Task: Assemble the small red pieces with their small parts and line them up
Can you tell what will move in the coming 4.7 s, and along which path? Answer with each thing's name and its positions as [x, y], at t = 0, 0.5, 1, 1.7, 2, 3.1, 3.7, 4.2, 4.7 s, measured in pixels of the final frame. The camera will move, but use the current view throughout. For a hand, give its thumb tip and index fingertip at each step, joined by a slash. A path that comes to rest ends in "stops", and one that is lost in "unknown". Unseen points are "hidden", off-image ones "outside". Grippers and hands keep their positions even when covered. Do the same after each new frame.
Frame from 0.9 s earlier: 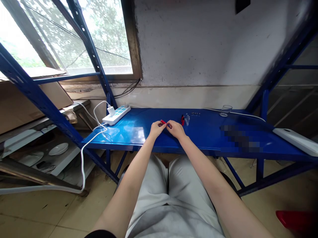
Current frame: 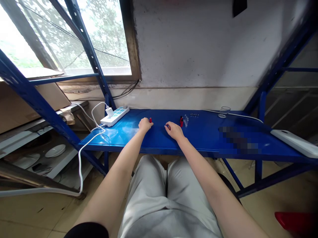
left hand: [152, 124]/[150, 124] [151, 124]/[150, 124] [152, 125]/[149, 125] [178, 123]/[179, 118] [181, 128]/[185, 119] [178, 126]/[180, 128] [177, 127]/[179, 129] [175, 126]/[178, 127] [173, 125]/[175, 126]
right hand: [166, 126]/[166, 126] [167, 126]/[166, 127] [168, 123]/[168, 126] [200, 117]/[197, 118] [193, 125]/[192, 124] [186, 126]/[188, 126] [186, 126]/[187, 127] [185, 127]/[185, 128] [184, 128]/[184, 128]

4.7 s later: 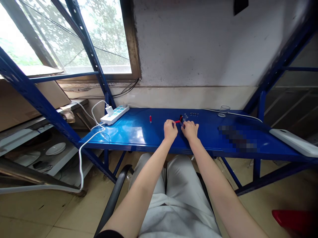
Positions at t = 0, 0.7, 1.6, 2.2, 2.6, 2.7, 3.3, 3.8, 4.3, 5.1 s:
small red tube piece: [178, 122] [176, 120] [179, 121] [178, 123] [174, 122] [174, 122] [157, 117] [154, 118] stops
left hand: [173, 124]/[175, 124] [172, 124]/[174, 118] [174, 126]/[178, 118] [176, 121]/[177, 119] [172, 120]/[174, 120] [172, 121]/[174, 120] [156, 114]/[159, 115] [150, 116]/[154, 117] [151, 116]/[155, 117] [157, 114]/[160, 113]
right hand: [184, 126]/[183, 127] [182, 127]/[182, 128] [180, 124]/[182, 127] [178, 124]/[179, 126] [175, 125]/[176, 125] [175, 125]/[175, 125] [174, 125]/[173, 123] [174, 125]/[172, 124] [174, 125]/[172, 125] [180, 123]/[179, 124]

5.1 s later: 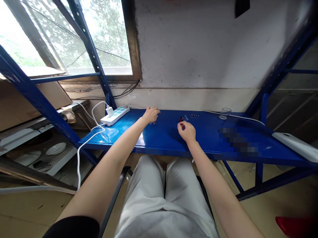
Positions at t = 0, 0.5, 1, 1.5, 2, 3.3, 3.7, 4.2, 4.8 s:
small black tube piece: hidden hidden [181, 119] [178, 122] [170, 123] [173, 125] [173, 125] [173, 125] [171, 123]
left hand: [157, 116]/[160, 114] [175, 128]/[179, 118] [180, 126]/[183, 120] [177, 122]/[177, 122] [168, 123]/[165, 123] [171, 126]/[171, 125] [170, 126]/[171, 124] [170, 126]/[171, 124] [150, 118]/[152, 118]
right hand: [180, 125]/[179, 125] [192, 125]/[193, 121] [189, 127]/[191, 124] [185, 126]/[187, 125] [185, 125]/[186, 126] [177, 126]/[175, 127] [175, 126]/[175, 127] [174, 126]/[175, 127] [168, 125]/[170, 126]

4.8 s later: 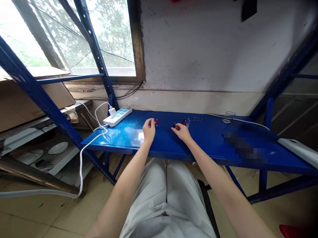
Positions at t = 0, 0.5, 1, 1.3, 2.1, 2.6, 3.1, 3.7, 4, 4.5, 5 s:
small black tube piece: [174, 126] [160, 123] stops
small red tube piece: [184, 122] [184, 122] [184, 122] [184, 122] [184, 122] [183, 124] [181, 126] [174, 127] stops
left hand: [154, 121]/[155, 120] [146, 124]/[150, 124] [147, 124]/[150, 124] [147, 124]/[150, 124] [182, 130]/[182, 119] [183, 128]/[186, 121] [179, 126]/[180, 126] [172, 127]/[171, 126] stops
right hand: [171, 128]/[173, 129] [159, 126]/[160, 126] [159, 127]/[161, 126] [165, 124]/[165, 123] [194, 128]/[193, 126] [194, 128]/[192, 127] [188, 128]/[190, 128] [186, 127]/[189, 127] stops

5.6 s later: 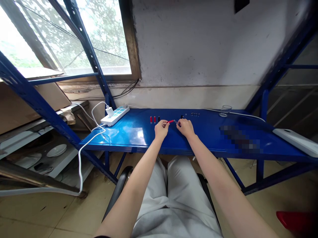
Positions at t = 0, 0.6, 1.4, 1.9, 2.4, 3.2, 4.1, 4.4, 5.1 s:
small red tube piece: [171, 122] [173, 121] [172, 124] [171, 118] [163, 121] [163, 121] [162, 118] stops
left hand: [169, 123]/[168, 123] [171, 125]/[173, 119] [170, 125]/[171, 123] [169, 116]/[170, 116] [162, 118]/[163, 117] [161, 118]/[163, 117] [171, 122]/[173, 119] [167, 124]/[170, 122] [168, 125]/[171, 122]
right hand: [178, 124]/[178, 125] [177, 125]/[177, 126] [176, 125]/[175, 126] [175, 123]/[176, 124] [175, 124]/[176, 126] [175, 124]/[176, 126] [190, 118]/[187, 121] [189, 122]/[190, 121] [177, 119]/[178, 120]

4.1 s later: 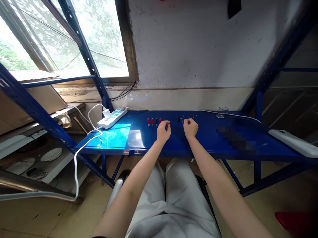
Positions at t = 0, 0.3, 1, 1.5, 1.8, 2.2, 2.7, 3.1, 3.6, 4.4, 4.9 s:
small black tube piece: [179, 120] [179, 120] [174, 119] [169, 124] [169, 126] [165, 123] [167, 123] stops
left hand: [169, 124]/[171, 122] [165, 126]/[167, 124] [166, 127]/[169, 124] [167, 126]/[170, 122] [168, 126]/[170, 123] [164, 123]/[164, 122] [166, 123]/[166, 123] [166, 123]/[166, 123] [170, 125]/[170, 122] [169, 126]/[169, 121] [167, 124]/[168, 125]
right hand: [187, 120]/[185, 123] [186, 124]/[188, 123] [174, 121]/[176, 122] [169, 125]/[169, 125] [170, 126]/[170, 127] [170, 124]/[171, 126] [172, 124]/[171, 125] [174, 124]/[172, 124] [173, 123]/[172, 122] stops

